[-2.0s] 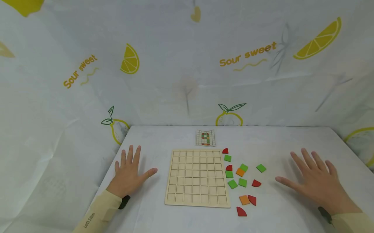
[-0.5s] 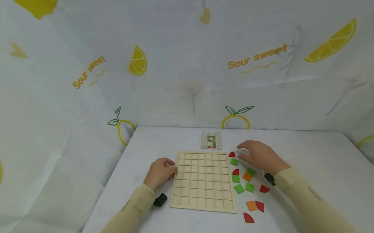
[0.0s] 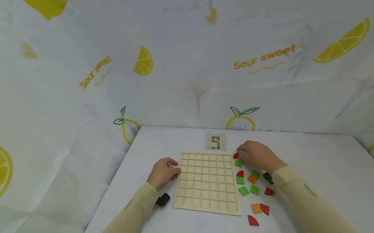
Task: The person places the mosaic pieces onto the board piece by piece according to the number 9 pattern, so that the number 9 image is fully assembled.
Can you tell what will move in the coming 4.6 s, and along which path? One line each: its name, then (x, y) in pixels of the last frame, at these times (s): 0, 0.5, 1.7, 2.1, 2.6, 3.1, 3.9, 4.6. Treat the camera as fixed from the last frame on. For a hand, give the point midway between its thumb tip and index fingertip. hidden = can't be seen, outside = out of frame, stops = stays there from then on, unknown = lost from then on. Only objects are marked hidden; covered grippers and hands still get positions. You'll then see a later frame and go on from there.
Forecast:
red quarter-circle piece: (236, 156) (236, 156) (230, 154) (214, 156) (198, 161) stops
right hand: (243, 156) (243, 156) (236, 156) (219, 157) (205, 162) (204, 164) (205, 164) (258, 170)

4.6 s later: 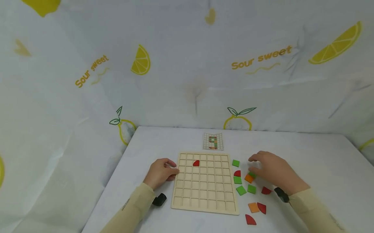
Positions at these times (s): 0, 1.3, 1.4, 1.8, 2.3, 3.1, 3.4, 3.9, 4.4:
green square piece: hidden (271, 173) (271, 173) (264, 169) (239, 159) (204, 160) (204, 161) stops
right hand: (254, 169) (280, 178) (280, 177) (273, 173) (246, 163) (210, 162) stops

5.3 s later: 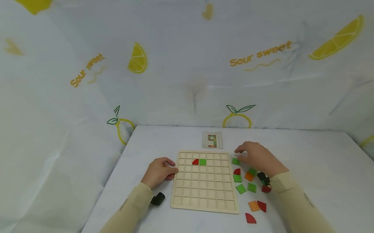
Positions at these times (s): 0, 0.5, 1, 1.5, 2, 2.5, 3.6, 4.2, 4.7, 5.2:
red quarter-circle piece: (266, 189) (266, 189) (266, 189) (265, 189) (259, 185) (257, 181) (225, 162) (209, 162) stops
right hand: (241, 157) (263, 171) (280, 196) (276, 197) (267, 192) (263, 186) (230, 167) (214, 165) stops

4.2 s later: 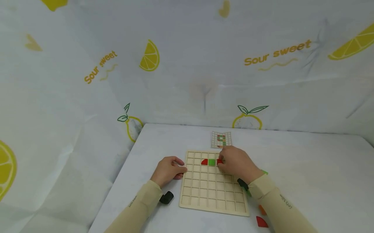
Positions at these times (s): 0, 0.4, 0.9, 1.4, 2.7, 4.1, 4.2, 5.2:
green square piece: (265, 172) (265, 172) (265, 172) (265, 172) (265, 172) (245, 165) (242, 164) (206, 168)
right hand: (225, 165) (224, 165) (225, 165) (225, 165) (276, 177) (252, 169) (250, 169) (214, 170)

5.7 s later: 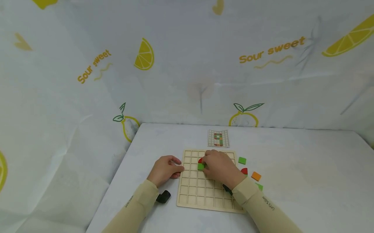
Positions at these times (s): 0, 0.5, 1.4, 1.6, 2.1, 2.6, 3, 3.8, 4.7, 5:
red quarter-circle piece: (244, 171) (244, 171) (244, 171) (244, 171) (244, 171) (243, 169) (246, 167) (249, 165) (240, 164) (223, 163)
right hand: (209, 169) (209, 169) (245, 168) (252, 171) (251, 175) (249, 173) (251, 171) (256, 170) (246, 170) (229, 168)

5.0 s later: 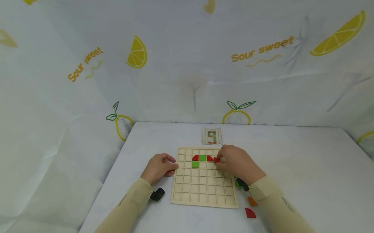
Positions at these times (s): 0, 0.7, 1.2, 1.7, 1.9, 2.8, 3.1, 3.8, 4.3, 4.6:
red quarter-circle piece: (217, 161) (195, 170) stops
right hand: (223, 165) (203, 174) (202, 174) (202, 174) (202, 174) (223, 164) (242, 160) stops

